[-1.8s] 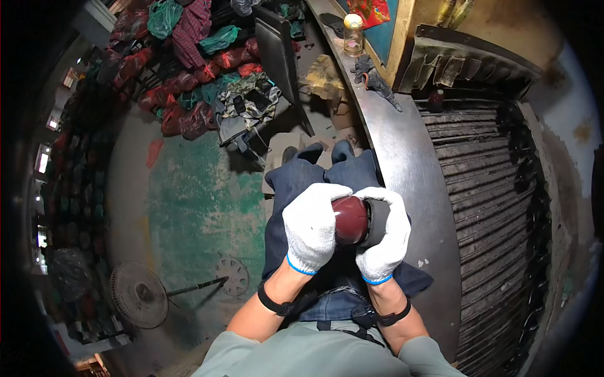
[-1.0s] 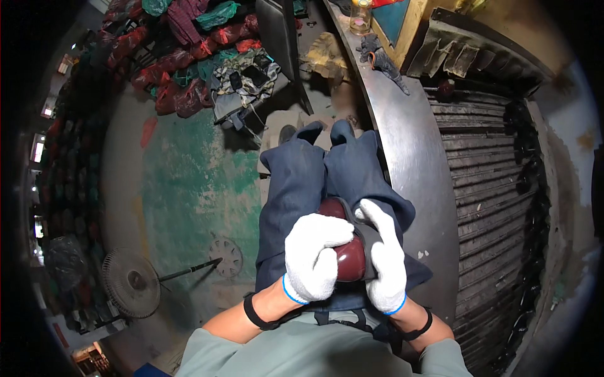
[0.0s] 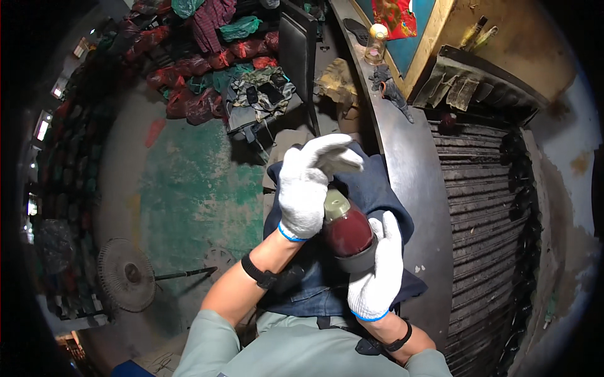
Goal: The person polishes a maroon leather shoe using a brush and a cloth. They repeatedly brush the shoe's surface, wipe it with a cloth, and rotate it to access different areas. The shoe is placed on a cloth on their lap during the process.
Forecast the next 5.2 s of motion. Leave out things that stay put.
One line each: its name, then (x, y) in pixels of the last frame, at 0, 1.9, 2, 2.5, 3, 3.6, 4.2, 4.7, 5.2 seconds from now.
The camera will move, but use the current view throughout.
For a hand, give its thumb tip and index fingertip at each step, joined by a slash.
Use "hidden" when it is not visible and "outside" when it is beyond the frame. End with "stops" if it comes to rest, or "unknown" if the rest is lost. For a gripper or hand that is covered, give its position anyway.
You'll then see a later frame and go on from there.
maroon leather loafer: (347, 229) (335, 235) (336, 235) (350, 189) (357, 221) (358, 230) (342, 180) (376, 182) (469, 181)
left hand: (300, 153)/(348, 140) (335, 266)/(329, 240) (335, 272)/(326, 240) (348, 272)/(331, 226) (327, 177)/(334, 156) (346, 187)/(344, 167) (322, 208)/(338, 202) (355, 209)/(370, 210) (372, 200)/(377, 188)
right hand: (385, 243)/(386, 216) (352, 244)/(361, 223) (347, 235)/(363, 210) (333, 245)/(363, 199) (383, 244)/(351, 226) (369, 240)/(351, 229) (329, 230)/(366, 182) (354, 230)/(404, 188) (468, 187)/(470, 183)

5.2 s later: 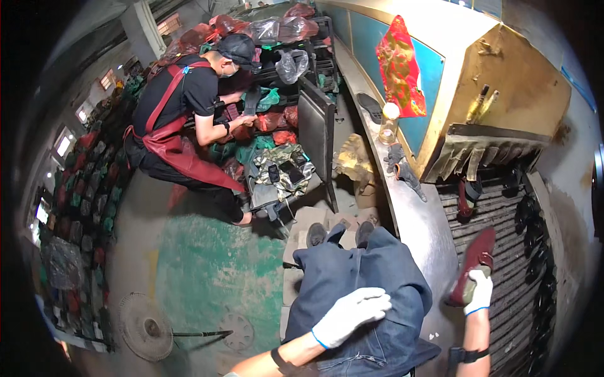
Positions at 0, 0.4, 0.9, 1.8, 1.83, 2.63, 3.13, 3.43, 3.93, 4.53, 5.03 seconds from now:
maroon leather loafer: (474, 267) (488, 274) (499, 263) (491, 276) (490, 276) (492, 276) (489, 290) stops
maroon leather loafer: (466, 200) (466, 200) (466, 200) (466, 200) (466, 200) (466, 200) (466, 200) (467, 200) (470, 223) (432, 274) (383, 295)
black rubber shoe sole: (474, 188) (474, 188) (474, 189) (339, 294) (341, 297) (347, 299) (354, 284) (352, 275) (351, 286) (348, 299) (351, 276)
left hand: (375, 307)/(381, 293) (343, 292)/(356, 295) (326, 278)/(360, 279) (340, 312)/(345, 284) (341, 314)/(347, 287) (346, 318)/(357, 298) (352, 260)/(362, 251) (349, 252)/(366, 242) (350, 251)/(368, 241) (341, 253)/(359, 245) (340, 248)/(366, 234)
right hand: (472, 273)/(474, 269) (491, 278)/(501, 275) (464, 202)/(479, 186) (465, 309)/(485, 281) (467, 310)/(485, 282) (471, 301)/(494, 282) (467, 233)/(486, 219) (465, 214)/(477, 203) (483, 230)/(474, 231) (430, 299)/(438, 275) (366, 349)/(406, 301)

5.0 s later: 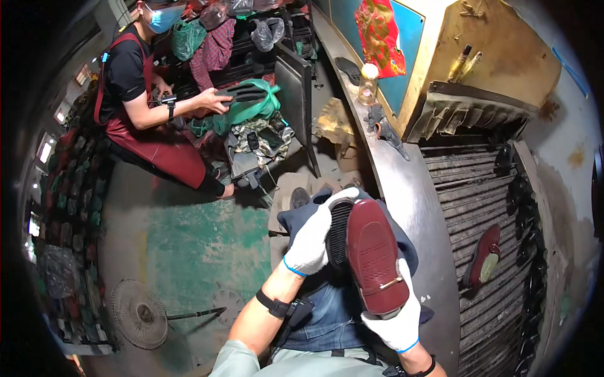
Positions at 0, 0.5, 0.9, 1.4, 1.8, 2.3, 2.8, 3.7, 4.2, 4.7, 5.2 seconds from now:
maroon leather loafer: (375, 256) (356, 261) (356, 260) (348, 254) (348, 246) (337, 250) (316, 241) (374, 239) (376, 247) (354, 273) (349, 266)
black rubber shoe sole: (339, 236) (329, 244) (327, 243) hidden hidden hidden (395, 249) (396, 245) (396, 249) (370, 273) (367, 269)
left hand: (325, 205)/(352, 192) (321, 207)/(352, 193) (319, 208)/(351, 194) (349, 232)/(345, 196) (349, 225)/(338, 193) (309, 204)/(311, 194) (349, 250)/(347, 225) (356, 228)/(363, 215) (358, 247)/(369, 236) (345, 286)/(313, 266) (350, 283)/(346, 270)
right hand: (360, 316)/(399, 263) (349, 318)/(383, 268) (349, 314)/(381, 266) (343, 306)/(373, 261) (341, 301)/(374, 256) (375, 286)/(365, 265) (393, 284)/(423, 213) (412, 243)/(389, 219) (405, 257)/(392, 223) (380, 289)/(376, 271) (376, 293)/(371, 275)

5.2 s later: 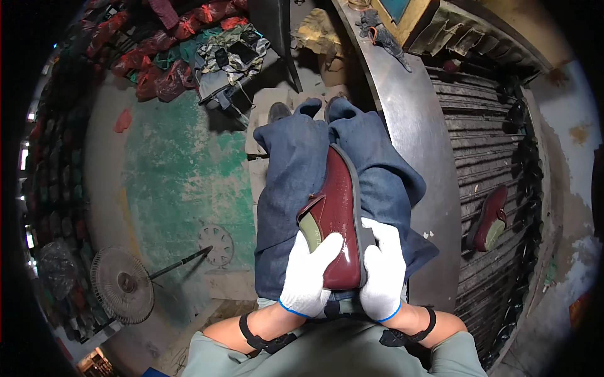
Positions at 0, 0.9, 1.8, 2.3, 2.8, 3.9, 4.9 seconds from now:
maroon leather loafer: (334, 219) (339, 215) (344, 211) (344, 208) (333, 207) (327, 201) (362, 147)
black rubber shoe sole: (359, 217) (367, 213) (372, 211) (369, 207) (361, 206) (351, 197) (335, 138)
left hand: (335, 237)/(331, 214) (355, 238)/(334, 210) (359, 235)/(343, 207) (356, 233)/(339, 205) (344, 237)/(330, 206) (326, 254)/(331, 218) (372, 250)/(352, 198)
right hand: (369, 251)/(363, 225) (374, 235)/(365, 222) (380, 236)/(370, 224) (375, 234)/(368, 227) (377, 211)/(366, 208) (382, 144)/(345, 132) (353, 231)/(386, 160)

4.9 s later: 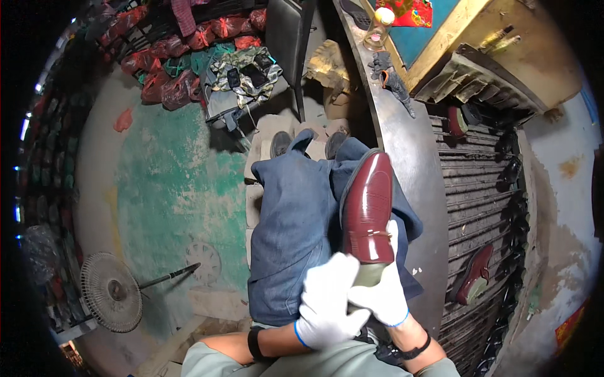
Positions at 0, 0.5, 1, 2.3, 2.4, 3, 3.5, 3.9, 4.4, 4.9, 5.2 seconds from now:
maroon leather loafer: (368, 215) (365, 259) (350, 259) (364, 263) (365, 263) (370, 252) (362, 264) (357, 245) (354, 188) (359, 197) (350, 209)
black rubber shoe sole: (344, 203) (343, 262) (329, 269) (346, 270) (347, 271) (354, 282) (342, 279) (338, 249) hidden hidden hidden
left hand: (365, 306)/(354, 262) (341, 246)/(326, 213) (316, 223)/(316, 212) (343, 197)/(348, 212) (346, 203)/(351, 215) (361, 257)/(347, 252) (371, 227)/(378, 221) (336, 221)/(337, 198) (323, 225)/(345, 218) (324, 205)/(340, 186) (360, 187)/(348, 144)
right hand: (352, 292)/(388, 226) (391, 285)/(345, 260) (367, 295)/(348, 262) (387, 264)/(341, 258) (386, 263)/(340, 257) (382, 257)/(341, 257) (370, 256)/(340, 253) (367, 252)/(343, 248) (343, 241)/(380, 188) (340, 257)/(382, 209) (335, 264)/(373, 219)

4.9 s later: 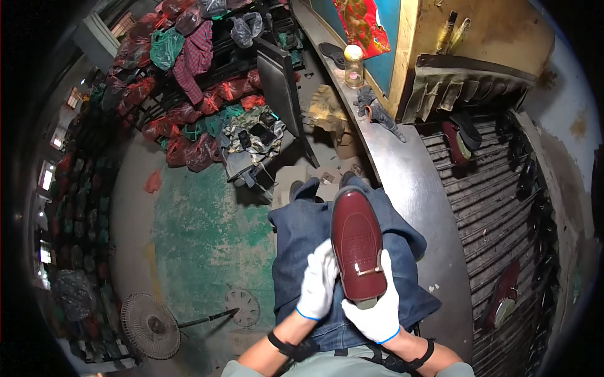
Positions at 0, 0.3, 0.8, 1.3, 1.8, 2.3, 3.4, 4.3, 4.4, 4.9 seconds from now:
maroon leather loafer: (358, 247) (349, 260) (350, 252) (337, 277) (339, 269) (373, 236) (400, 248) (513, 219) stops
black rubber shoe sole: hidden hidden (370, 245) (367, 292) (370, 271) (353, 240) hidden hidden hidden hidden
black rubber shoe sole: (466, 130) (466, 130) (466, 130) (466, 130) (466, 130) (466, 130) (466, 130) (466, 130) (471, 129) (371, 205)
left hand: (322, 259)/(341, 238) (347, 243)/(338, 201) (340, 256)/(331, 224) (347, 301)/(344, 261) (350, 287)/(335, 252) (323, 263)/(332, 239) (352, 207)/(352, 193) (338, 231)/(345, 246) (324, 227)/(349, 253) (362, 203)/(375, 202)
right hand: (343, 303)/(381, 255) (341, 308)/(374, 265) (343, 302)/(384, 252) (347, 226)/(336, 233) (364, 229)/(350, 230) (354, 293)/(385, 248) (358, 305)/(384, 250) (467, 179)/(491, 159) (468, 156)/(484, 135) (435, 219)/(455, 193)

